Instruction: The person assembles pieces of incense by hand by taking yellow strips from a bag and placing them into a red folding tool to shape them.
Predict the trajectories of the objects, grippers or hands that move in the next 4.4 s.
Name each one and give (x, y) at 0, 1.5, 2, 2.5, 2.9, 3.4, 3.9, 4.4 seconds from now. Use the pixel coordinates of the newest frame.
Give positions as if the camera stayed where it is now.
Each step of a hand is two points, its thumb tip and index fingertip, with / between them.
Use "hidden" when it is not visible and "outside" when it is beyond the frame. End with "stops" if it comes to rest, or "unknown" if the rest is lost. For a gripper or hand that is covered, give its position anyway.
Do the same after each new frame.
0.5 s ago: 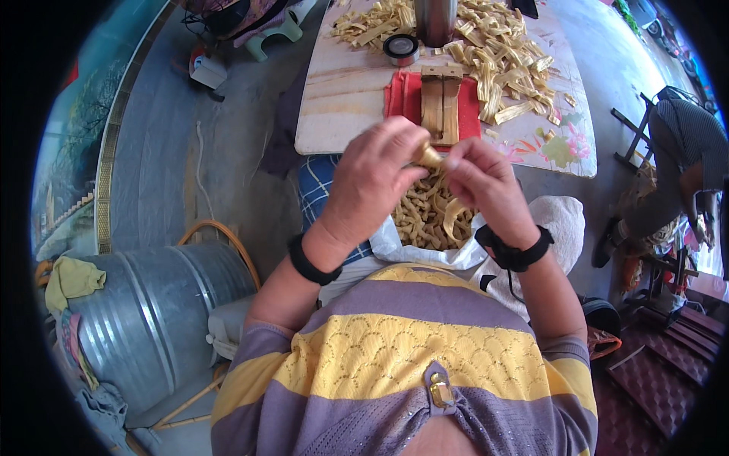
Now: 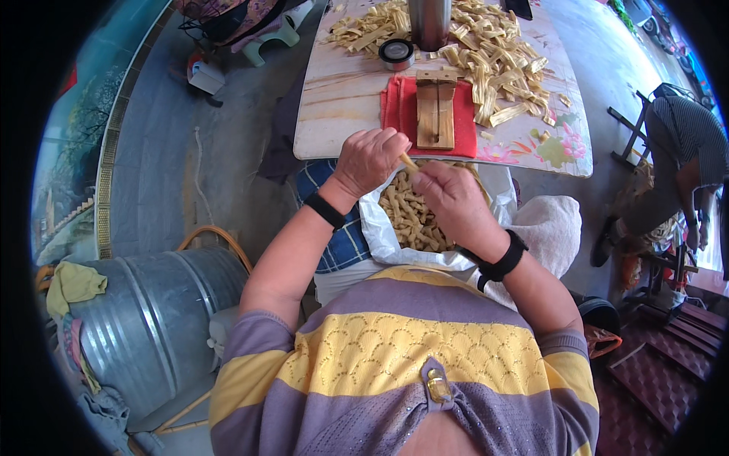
long yellow strip: (410, 164) (411, 190) (417, 185) (427, 175) (424, 175) (438, 187) (419, 191) (422, 150)
left hand: (407, 149)/(401, 143) (411, 170)/(428, 179) (398, 172)/(421, 152) (416, 172)/(418, 156) (419, 171)/(423, 181) (407, 183)/(396, 206) (409, 186)/(412, 175) (421, 147)/(414, 138)
right hand: (415, 175)/(423, 187) (413, 189)/(412, 188) (431, 160)/(423, 170) (440, 178)/(436, 169) (439, 174)/(423, 174) (477, 148)/(469, 171) (424, 194)/(430, 216) (435, 158)/(434, 174)

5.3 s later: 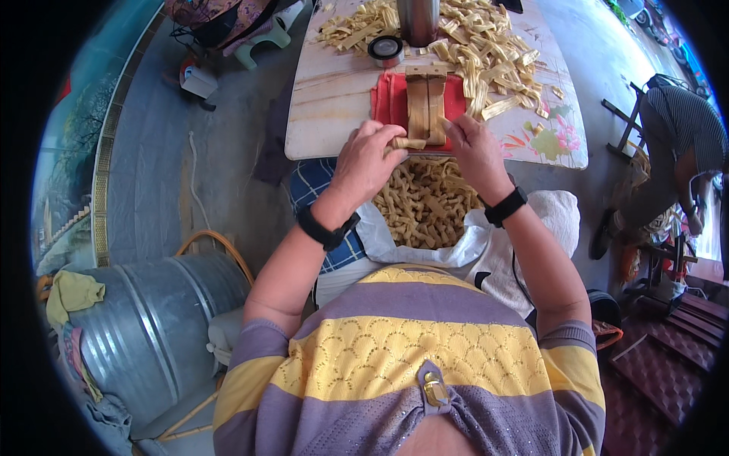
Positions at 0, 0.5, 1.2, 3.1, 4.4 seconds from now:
long yellow strip: (445, 124) (431, 155) (424, 168) (427, 186) (424, 121)
left hand: (404, 145)/(399, 136) (409, 156)/(450, 185) (400, 184)/(415, 165) (389, 184)/(389, 206) (412, 122)/(413, 120)
right hand: (448, 128)/(454, 132) (435, 165)/(427, 148) (426, 159)/(430, 169) (480, 138)/(461, 162) (445, 123)/(453, 135)

